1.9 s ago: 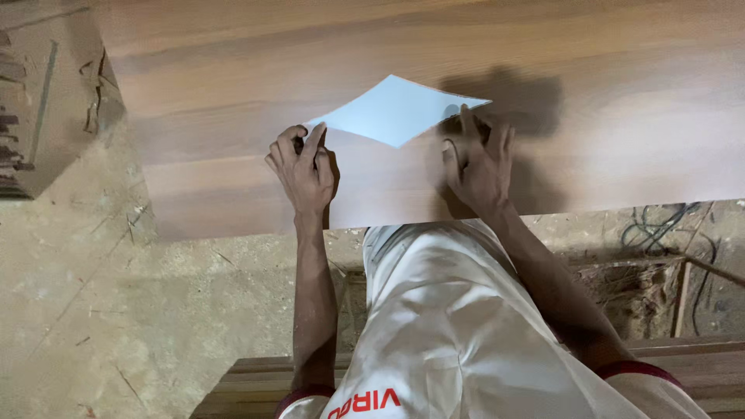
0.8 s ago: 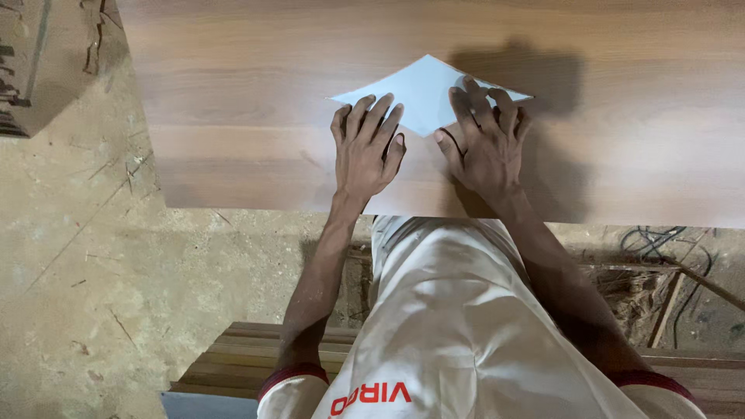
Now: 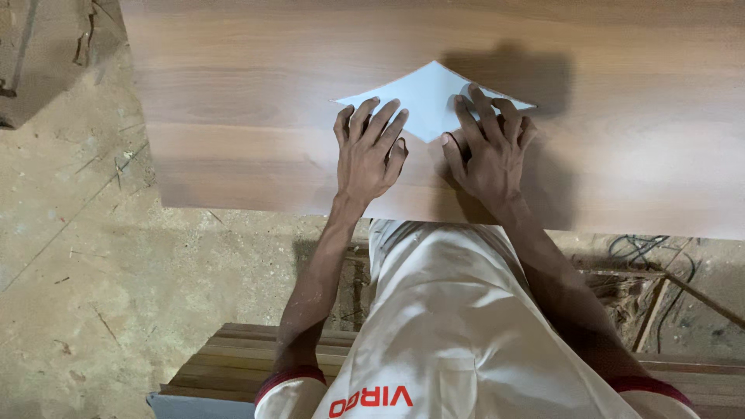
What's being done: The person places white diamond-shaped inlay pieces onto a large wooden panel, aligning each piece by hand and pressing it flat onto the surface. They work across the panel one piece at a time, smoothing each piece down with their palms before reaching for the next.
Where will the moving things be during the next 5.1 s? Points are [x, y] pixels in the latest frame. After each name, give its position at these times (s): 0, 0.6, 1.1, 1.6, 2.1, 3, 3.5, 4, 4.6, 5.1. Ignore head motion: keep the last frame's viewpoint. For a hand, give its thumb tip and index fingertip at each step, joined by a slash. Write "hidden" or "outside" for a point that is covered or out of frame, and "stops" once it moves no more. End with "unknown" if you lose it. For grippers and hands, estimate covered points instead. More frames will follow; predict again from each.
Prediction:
left hand: [400, 142]/[403, 115] [397, 141]/[401, 112] [398, 141]/[404, 112] [375, 133]/[372, 106] [384, 138]/[386, 115] [405, 142]/[409, 117] [404, 138]/[405, 114] [399, 142]/[402, 118] stops
right hand: [446, 139]/[460, 104] [443, 136]/[459, 101] [445, 135]/[461, 100] [543, 138]/[568, 110] [501, 146]/[523, 111] [495, 142]/[518, 111] [438, 133]/[460, 98] [461, 143]/[479, 111] stops

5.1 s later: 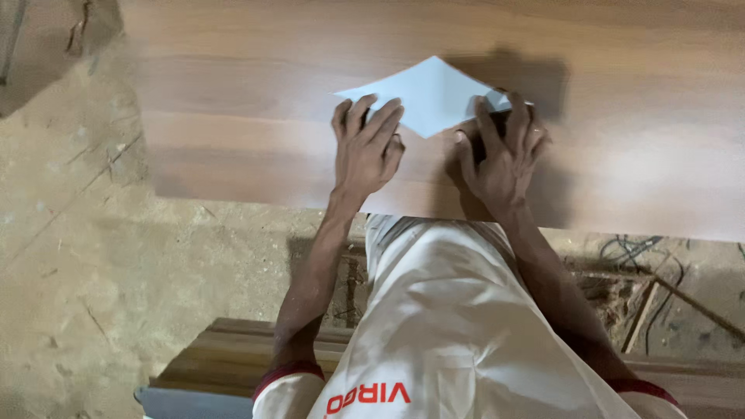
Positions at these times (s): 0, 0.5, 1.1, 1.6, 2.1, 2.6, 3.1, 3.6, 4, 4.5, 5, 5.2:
left hand: [396, 137]/[399, 110] [359, 126]/[353, 98] [367, 129]/[365, 98] [370, 131]/[366, 101] [369, 130]/[367, 100] [366, 130]/[362, 101] [375, 137]/[380, 110] [365, 123]/[359, 94] [362, 130]/[356, 101] [369, 130]/[369, 100] [365, 124]/[360, 98] [364, 126]/[355, 100]
right hand: [459, 136]/[479, 105] [460, 132]/[480, 104] [461, 133]/[480, 101] [461, 135]/[480, 103] [460, 133]/[482, 103] [459, 136]/[478, 104] [422, 147]/[440, 112] [468, 135]/[489, 101] [461, 140]/[482, 109] [441, 140]/[461, 104] [452, 135]/[470, 100] [453, 135]/[473, 106]

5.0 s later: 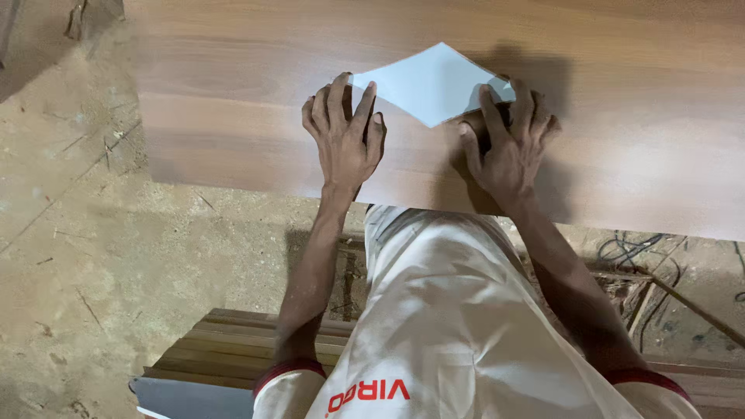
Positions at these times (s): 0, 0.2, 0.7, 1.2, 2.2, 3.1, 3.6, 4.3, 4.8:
left hand: [376, 114]/[371, 88] [375, 116]/[366, 89] [235, 64]/[209, 33] [240, 60]/[222, 35] [380, 131]/[380, 101] [378, 131]/[379, 100] [374, 125]/[380, 95] [340, 107]/[338, 80] [354, 114]/[354, 88]
right hand: [465, 129]/[485, 92] [466, 128]/[488, 99] [471, 135]/[488, 108] [460, 138]/[485, 108] [464, 139]/[486, 109] [463, 141]/[485, 114] [457, 147]/[485, 119] [467, 142]/[489, 112] [461, 146]/[487, 119]

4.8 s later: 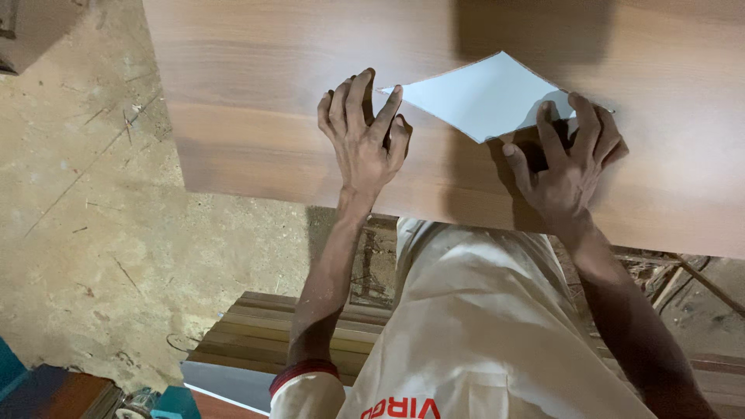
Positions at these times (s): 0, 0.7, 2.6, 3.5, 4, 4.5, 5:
white diamond-shaped inlay piece: [492, 97] [488, 100] [504, 114] stops
white diamond-shaped inlay piece: hidden hidden hidden outside outside [666, 83] outside
left hand: [398, 120]/[399, 92] [406, 125]/[407, 99] [572, 170]/[568, 146] outside outside [521, 80]/outside outside

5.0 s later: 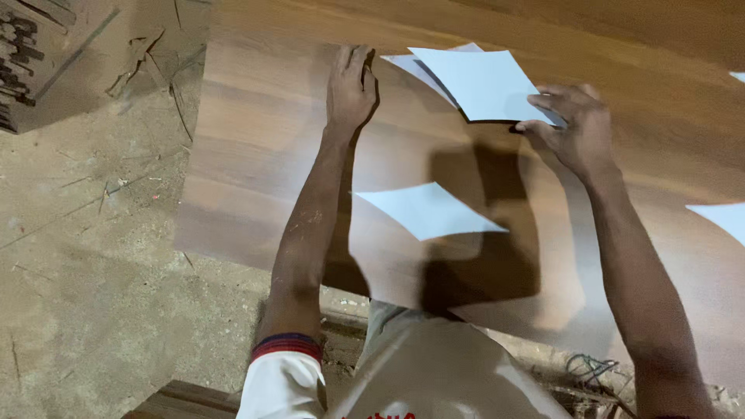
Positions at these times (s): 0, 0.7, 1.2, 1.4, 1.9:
white diamond-shaped inlay piece: [487, 85] [465, 80] stops
left hand: [367, 69]/[370, 49] [373, 80]/[379, 58] stops
right hand: [522, 130]/[535, 103] [505, 112]/[512, 88] stops

